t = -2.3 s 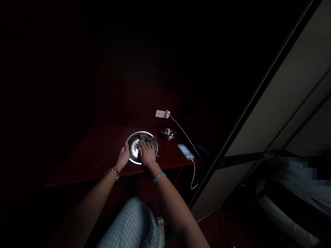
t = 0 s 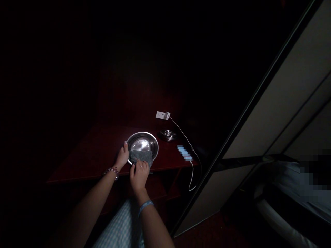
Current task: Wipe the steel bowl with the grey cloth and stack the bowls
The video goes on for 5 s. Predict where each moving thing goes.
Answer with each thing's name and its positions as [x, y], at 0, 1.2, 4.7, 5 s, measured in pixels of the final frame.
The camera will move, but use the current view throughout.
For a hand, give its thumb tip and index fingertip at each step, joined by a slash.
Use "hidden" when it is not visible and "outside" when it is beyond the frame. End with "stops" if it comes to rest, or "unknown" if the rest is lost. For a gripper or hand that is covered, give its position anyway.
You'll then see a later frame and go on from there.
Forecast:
large steel bowl: [142, 148] [142, 148] [158, 155] [158, 154]
grey cloth: [142, 158] [146, 157] hidden [159, 162]
left hand: [127, 141]/[131, 149] [127, 140]/[132, 149] [149, 153]/[145, 150] [149, 153]/[146, 150]
right hand: [135, 165]/[133, 160] [139, 167]/[136, 161] [171, 137]/[169, 138] [170, 139]/[168, 139]

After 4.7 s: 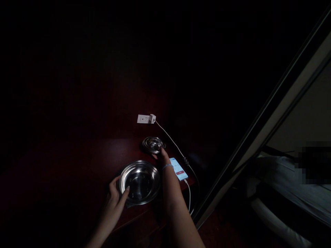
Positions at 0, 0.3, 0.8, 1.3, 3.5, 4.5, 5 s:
smaller steel bowl: [154, 145] [154, 145] [151, 146] [146, 157] [140, 178] stops
left hand: [126, 185]/[121, 178] [126, 185]/[122, 178] [126, 183]/[122, 177] [123, 182]/[122, 176] [122, 181]/[118, 170] [128, 185]/[125, 175] [132, 182]/[128, 170]
right hand: [159, 146]/[156, 147] [157, 150]/[155, 149] [159, 149]/[155, 150] [158, 161]/[154, 161] [155, 172]/[156, 165] unknown

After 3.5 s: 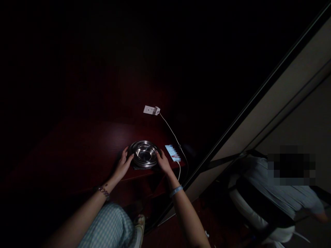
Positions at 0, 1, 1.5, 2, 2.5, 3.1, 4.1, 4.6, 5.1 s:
large steel bowl: [145, 158] [145, 157] [147, 156] [149, 142] [149, 142] [148, 142] [148, 141] [150, 139] [154, 135]
smaller steel bowl: [145, 154] [145, 153] [147, 153] [149, 140] [150, 140] [148, 140] [148, 139] [150, 137] [154, 133]
left hand: [132, 152]/[128, 146] [137, 155]/[133, 150] [139, 154]/[135, 147] [144, 139]/[140, 135] [144, 141]/[141, 138] unknown

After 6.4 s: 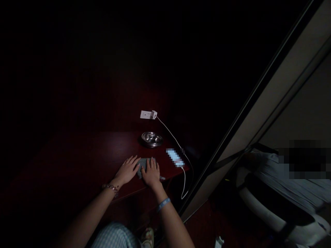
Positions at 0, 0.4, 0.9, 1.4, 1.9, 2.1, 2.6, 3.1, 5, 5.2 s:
grey cloth: [146, 167] [150, 159] [149, 156] [149, 156] [149, 156] [149, 156] [156, 152] stops
right hand: [142, 166]/[148, 158] [149, 157]/[151, 151] [145, 151]/[148, 139] [151, 147]/[150, 139] [152, 147]/[153, 138] [149, 150]/[154, 139] [152, 158]/[152, 153] [161, 158]/[163, 149] [154, 158]/[156, 152] unknown

